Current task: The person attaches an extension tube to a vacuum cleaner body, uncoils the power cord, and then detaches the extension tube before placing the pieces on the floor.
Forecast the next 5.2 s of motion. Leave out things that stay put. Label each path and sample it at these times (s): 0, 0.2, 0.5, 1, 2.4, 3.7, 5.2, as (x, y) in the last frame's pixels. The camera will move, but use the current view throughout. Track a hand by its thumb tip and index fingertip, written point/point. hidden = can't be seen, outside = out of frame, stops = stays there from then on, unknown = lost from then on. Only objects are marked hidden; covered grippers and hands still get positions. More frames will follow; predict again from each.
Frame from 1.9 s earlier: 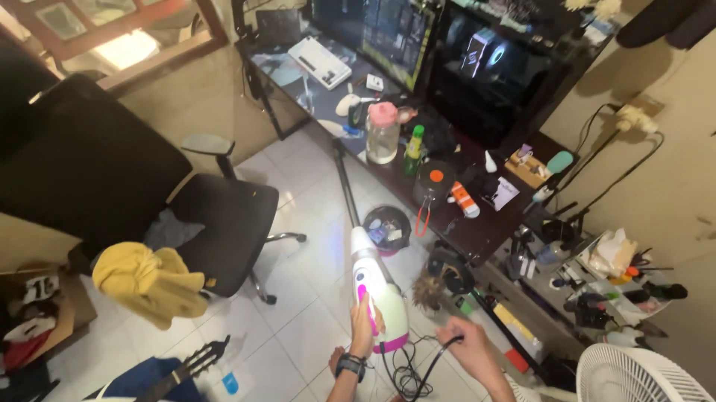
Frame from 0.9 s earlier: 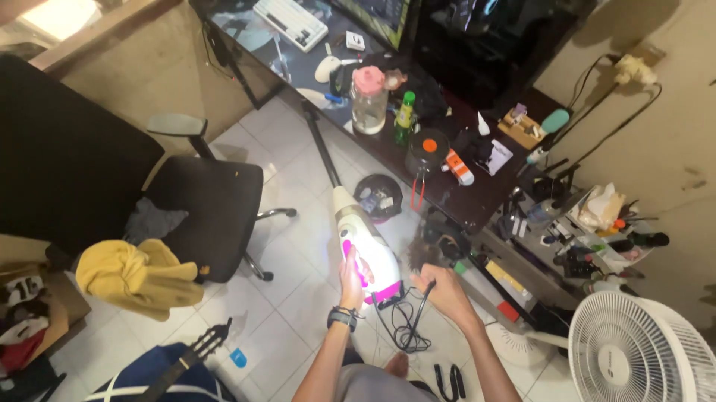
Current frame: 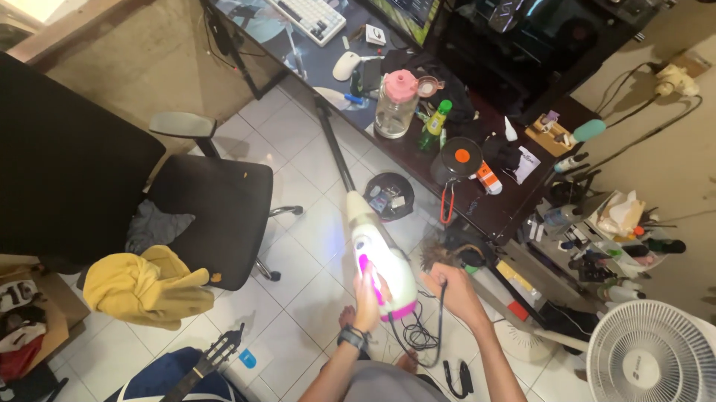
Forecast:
white and pink stick vacuum cleaner: (368, 237) (350, 217) (332, 191) (345, 210) (312, 187) (291, 162) (281, 138)
black power cord: (421, 338) (411, 325) (402, 303) (400, 319) (372, 298) (353, 262) (343, 223)
left hand: (367, 263)/(377, 268) (349, 239)/(360, 250) (335, 214)/(344, 224) (348, 234)/(358, 241) (315, 207)/(324, 213) (291, 176)/(303, 184) (282, 159)/(291, 164)
right hand: (423, 277)/(444, 285) (417, 272)/(437, 281) (415, 270)/(436, 280) (413, 268)/(434, 279) (390, 253)/(409, 264) (366, 235)/(384, 244) (352, 183)/(368, 189)

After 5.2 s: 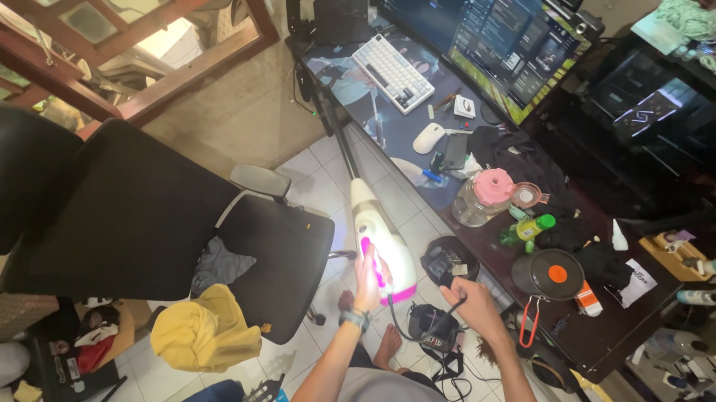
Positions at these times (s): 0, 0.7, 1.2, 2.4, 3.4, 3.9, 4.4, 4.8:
white and pink stick vacuum cleaner: (370, 223) (353, 198) (349, 192) (346, 180) (373, 232) (348, 191) (338, 179) (357, 216)
black power cord: (427, 334) (425, 300) (417, 292) (413, 278) (447, 333) (413, 289) (396, 281) (414, 321)
left hand: (369, 247)/(377, 253) (355, 216)/(366, 235) (350, 210)/(358, 220) (344, 193)/(353, 212) (373, 256)/(384, 268) (344, 203)/(352, 220) (331, 190)/(339, 198) (350, 234)/(359, 251)
right hand: (443, 289)/(461, 298) (449, 297)/(467, 303) (439, 291)/(455, 299) (430, 283)/(443, 289) (447, 293)/(462, 304) (436, 300)/(448, 303) (412, 294)/(419, 295) (440, 313)/(443, 310)

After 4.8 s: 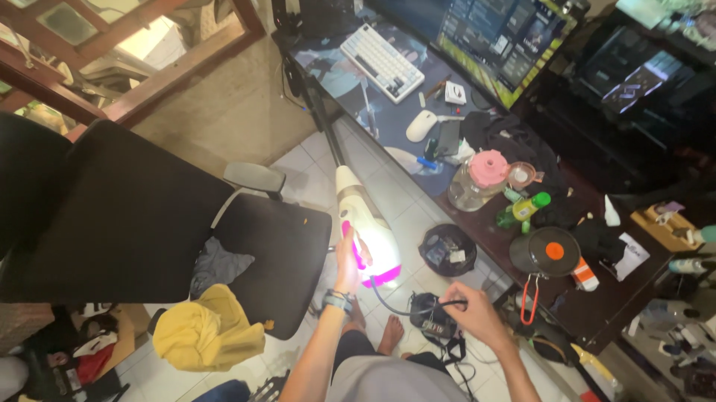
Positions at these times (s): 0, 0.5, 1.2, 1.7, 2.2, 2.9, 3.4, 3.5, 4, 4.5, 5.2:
white and pink stick vacuum cleaner: (356, 208) (374, 230) (336, 174) (354, 206) (365, 225) (334, 242) (338, 287) (340, 294) (336, 330) (348, 327) (356, 344)
black power cord: (416, 312) (441, 332) (399, 275) (426, 311) (435, 328) (431, 397) stops
left hand: (350, 226)/(359, 243) (368, 257)/(375, 270) (331, 190)/(339, 197) (351, 228)/(361, 242) (365, 251)/(373, 261) (337, 286)/(347, 274) (332, 336)/(334, 335) (312, 320)/(318, 315) (336, 244)/(338, 251) (358, 247)/(350, 255) (365, 257)/(351, 265)
right hand: (444, 303)/(447, 300) (453, 305)/(461, 304) (419, 291)/(423, 287) (454, 284)/(455, 288) (468, 287)/(472, 301) (347, 283)/(352, 281) (344, 323)/(348, 325) (342, 337)/(345, 335) (338, 387)/(346, 382) (332, 390)/(351, 384) outside

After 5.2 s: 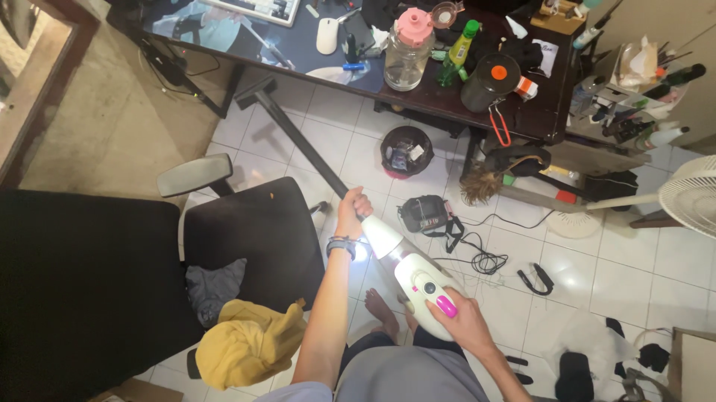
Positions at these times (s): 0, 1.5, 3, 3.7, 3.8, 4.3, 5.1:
white and pink stick vacuum cleaner: (399, 255) (650, 310) (655, 314) (638, 256) (641, 261) (653, 326) (642, 275)
black power cord: (487, 261) (514, 369) (539, 360) (546, 352) (547, 354) (563, 373) (567, 363)
left hand: (359, 187)/(353, 200) (487, 344)/(490, 339) (509, 310)/(497, 313) (505, 310)/(494, 315) (505, 310)/(494, 316) (524, 321)/(511, 326) (517, 316)/(504, 319)
right hand: (428, 302)/(435, 297) (638, 398)/(644, 375) (646, 356)/(656, 325) (630, 288)/(638, 263) (634, 292)/(642, 268) (647, 372)/(649, 343) (634, 310)/(645, 285)

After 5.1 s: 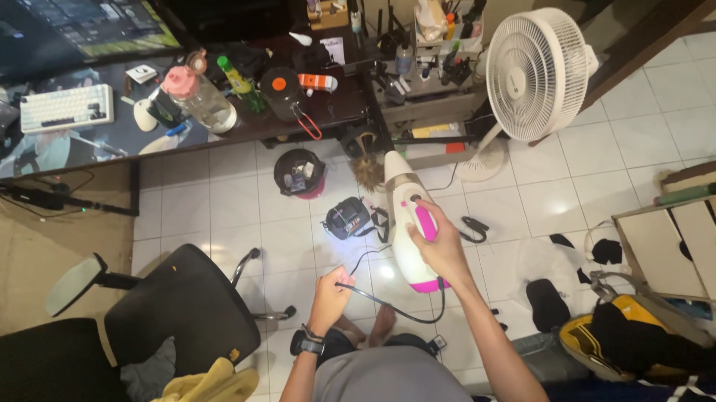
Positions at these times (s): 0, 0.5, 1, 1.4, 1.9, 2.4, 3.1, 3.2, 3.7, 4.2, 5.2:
white and pink stick vacuum cleaner: (406, 197) (412, 216) (396, 181) (409, 212) (407, 215) (396, 222) (369, 198) (365, 189) (374, 246) (359, 212) (423, 308)
black power cord: (380, 301) (381, 310) (377, 300) (383, 315) (380, 317) (370, 311) (341, 290) (337, 283) (333, 286) (333, 293) (364, 329)
left hand: (353, 277)/(342, 286) (357, 281)/(346, 289) (350, 282)/(338, 292) (355, 284)/(345, 293) (359, 284)/(345, 295) (355, 275)/(338, 284) (333, 257)/(319, 262) (329, 251)/(315, 257) (332, 258)/(317, 261) (333, 261)/(319, 263) (357, 304)/(356, 301)
right hand: (409, 229)/(416, 203) (417, 255)/(423, 231) (398, 211)/(405, 188) (418, 250)/(424, 226) (410, 256)/(416, 232) (399, 260)/(408, 238) (376, 236)/(386, 218) (370, 225)/(381, 207) (379, 291)/(391, 276) (362, 249)/(373, 231) (416, 358)/(445, 345)

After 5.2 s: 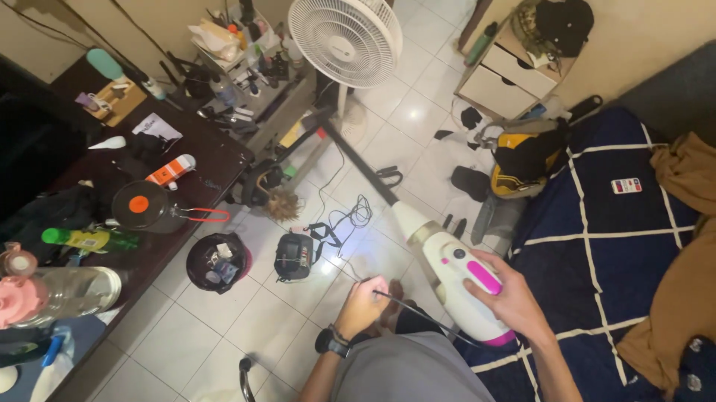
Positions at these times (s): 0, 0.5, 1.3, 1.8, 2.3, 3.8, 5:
white and pink stick vacuum cleaner: (434, 246) (455, 228) (473, 196) (453, 174) (411, 153) (342, 165) (347, 168)
black power cord: (407, 306) (409, 285) (414, 222) (362, 201) (366, 204) (313, 188) (314, 195)
left hand: (384, 295)/(381, 293) (388, 269)/(379, 269) (413, 167)/(409, 147) (345, 188)/(351, 181) (360, 205)/(359, 201) (331, 189)/(323, 180) (370, 259)/(361, 250)
right hand: (463, 282)/(471, 255) (486, 252)/(488, 237) (489, 209)/(486, 217) (445, 188)/(442, 192) (408, 165)/(405, 166) (331, 175)/(328, 175) (369, 233)/(363, 214)

